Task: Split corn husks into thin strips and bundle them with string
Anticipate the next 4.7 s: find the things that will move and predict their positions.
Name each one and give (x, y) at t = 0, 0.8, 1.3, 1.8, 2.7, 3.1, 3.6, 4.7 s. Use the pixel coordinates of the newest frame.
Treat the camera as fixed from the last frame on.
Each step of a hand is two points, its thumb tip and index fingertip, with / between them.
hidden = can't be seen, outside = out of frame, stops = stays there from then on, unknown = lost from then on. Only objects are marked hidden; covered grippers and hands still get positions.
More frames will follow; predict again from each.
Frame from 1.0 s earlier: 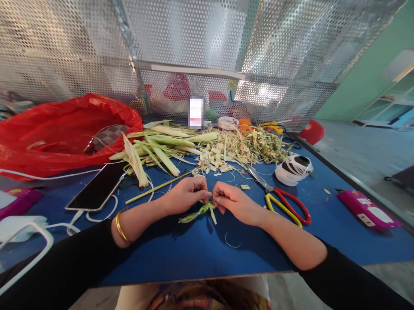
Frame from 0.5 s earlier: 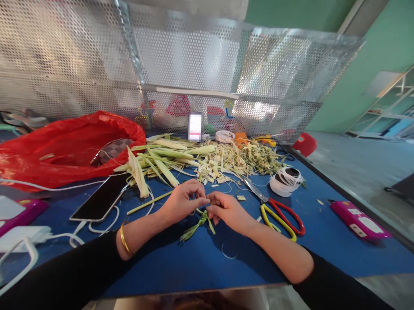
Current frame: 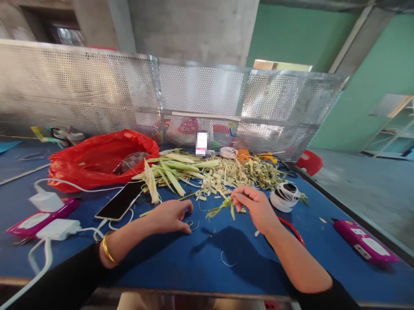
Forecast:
small tied corn husk bundle: (224, 206) (238, 197) (214, 199) (213, 201) (201, 195) (204, 198) (200, 197) (204, 201)
scissors with red and yellow handles: (286, 226) (286, 226) (286, 226) (286, 226) (265, 216) (268, 217) (258, 225) (241, 225)
left hand: (189, 230)/(190, 216) (238, 178)/(238, 191) (225, 201)/(225, 197) (220, 198)/(218, 203) (210, 192)/(207, 202) (215, 192)/(212, 201) (210, 187)/(210, 189) (213, 192)/(213, 195)
right hand: (235, 194)/(233, 197) (245, 185)/(242, 189) (219, 188)/(220, 193) (223, 188)/(223, 190) (275, 234)/(267, 222) (281, 230)/(273, 210) (257, 238)/(248, 214) (230, 226)/(227, 217)

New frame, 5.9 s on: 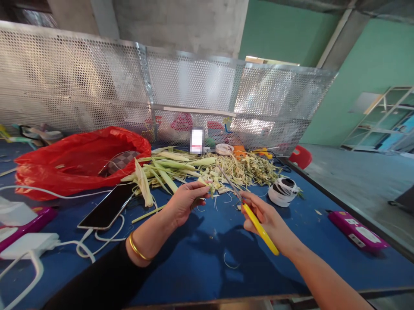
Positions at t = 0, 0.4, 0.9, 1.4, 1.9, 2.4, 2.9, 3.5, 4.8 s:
scissors with red and yellow handles: (246, 209) (239, 212) (236, 214) (235, 214) (234, 214) (242, 216) (243, 217) (241, 216) (249, 213)
left hand: (212, 188)/(210, 188) (210, 185)/(207, 183) (210, 187)/(207, 182) (210, 189)/(207, 183) (210, 190)/(207, 185) (209, 184)/(207, 181) (203, 182)/(206, 184) (207, 184)/(207, 189) (207, 185)/(209, 187)
right hand: (239, 220)/(235, 195) (244, 220)/(238, 197) (241, 222)/(236, 200) (241, 220)/(235, 201) (242, 220)/(234, 203) (237, 227)/(239, 202) (245, 226)/(243, 202) (244, 224)/(241, 201) (247, 217)/(248, 199)

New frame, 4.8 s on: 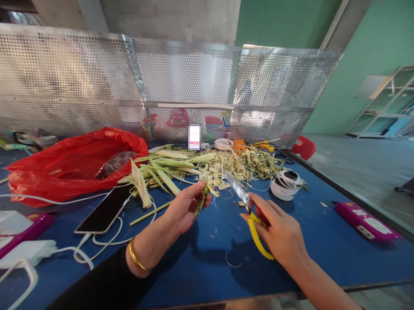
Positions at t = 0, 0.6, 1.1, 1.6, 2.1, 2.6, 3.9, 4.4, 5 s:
small tied corn husk bundle: (205, 194) (201, 188) (204, 188) (205, 189) (204, 190) (202, 189) (216, 207) (216, 208) (213, 190)
scissors with red and yellow handles: (250, 210) (257, 236) (246, 235) (245, 233) (243, 234) (251, 231) (261, 233) (262, 234) (250, 199)
left hand: (205, 183)/(207, 185) (202, 180)/(199, 176) (206, 182)/(202, 179) (206, 183)/(202, 180) (206, 182)/(201, 180) (204, 181)/(202, 177) (221, 199)/(219, 201) (220, 199)/(219, 202) (211, 191)/(212, 181)
right hand: (248, 214)/(248, 196) (257, 243)/(237, 226) (236, 237)/(228, 226) (232, 236)/(229, 225) (230, 240)/(226, 226) (245, 239)/(233, 220) (252, 248)/(242, 232) (254, 246)/(248, 237) (255, 204)/(249, 193)

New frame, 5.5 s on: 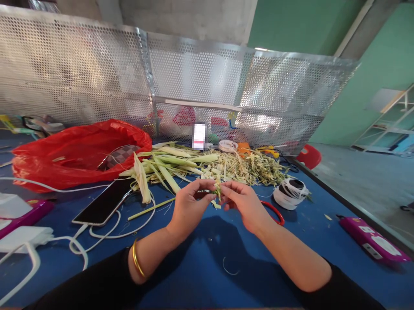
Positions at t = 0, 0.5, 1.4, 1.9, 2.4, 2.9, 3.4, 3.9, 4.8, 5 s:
small tied corn husk bundle: (217, 190) (218, 201) (214, 204) (216, 206) (214, 198) (213, 196) (211, 196) (213, 199) (219, 203) (220, 203)
left hand: (217, 195)/(215, 185) (224, 199)/(223, 198) (223, 198)/(217, 198) (220, 194)/(219, 198) (212, 185)/(212, 189) (222, 200)/(216, 197) (219, 197)/(213, 199) (221, 196)/(213, 198) (228, 209)/(223, 209) (227, 210)/(224, 214)
right hand: (218, 186)/(217, 190) (224, 191)/(219, 187) (223, 198)/(223, 205) (225, 196)/(223, 202) (215, 205)/(215, 211) (220, 205)/(223, 214) (216, 203)/(218, 210) (218, 203)/(222, 212) (217, 200)/(219, 191) (219, 199)/(220, 193)

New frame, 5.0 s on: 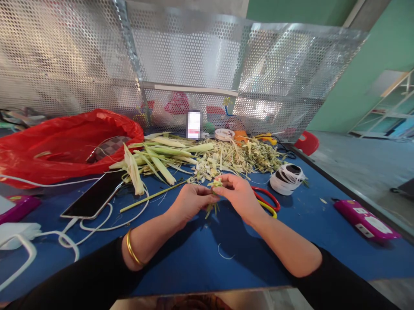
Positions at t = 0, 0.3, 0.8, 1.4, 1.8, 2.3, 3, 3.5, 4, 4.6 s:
small tied corn husk bundle: (214, 192) (214, 194) (219, 191) (214, 189) (211, 190) (206, 186) (210, 186) (215, 196) (214, 192) (218, 197)
left hand: (221, 199)/(218, 202) (222, 203)/(216, 210) (222, 201)/(219, 203) (216, 192)/(214, 193) (218, 188)/(214, 192) (216, 187)/(209, 190) (216, 189)/(210, 196) (220, 192)/(218, 194) (213, 185)/(210, 185) (200, 167)/(210, 180)
right hand: (213, 188)/(214, 182) (213, 190)/(214, 183) (216, 185)/(219, 178) (213, 189)/(218, 192) (211, 192)/(213, 197) (213, 190)/(215, 195) (215, 182)/(216, 178) (213, 184)/(216, 184) (212, 196)/(215, 196) (218, 202)/(220, 203)

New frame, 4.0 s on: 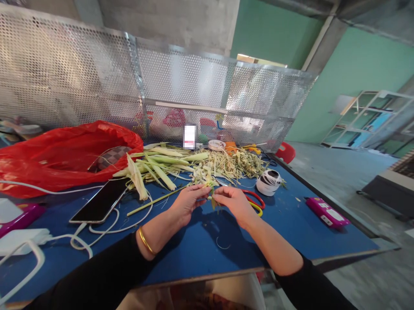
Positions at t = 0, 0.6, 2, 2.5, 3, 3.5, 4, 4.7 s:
long thin corn husk strip: (157, 200) (157, 200) (157, 200) (157, 200) (157, 200) (167, 192) (197, 201) (199, 201)
left hand: (212, 187)/(209, 188) (202, 173)/(209, 184) (223, 198)/(220, 212) (182, 182)/(183, 184) (156, 173)/(159, 173) (164, 193)/(164, 198) (200, 204)/(197, 209) (200, 201)/(199, 209)

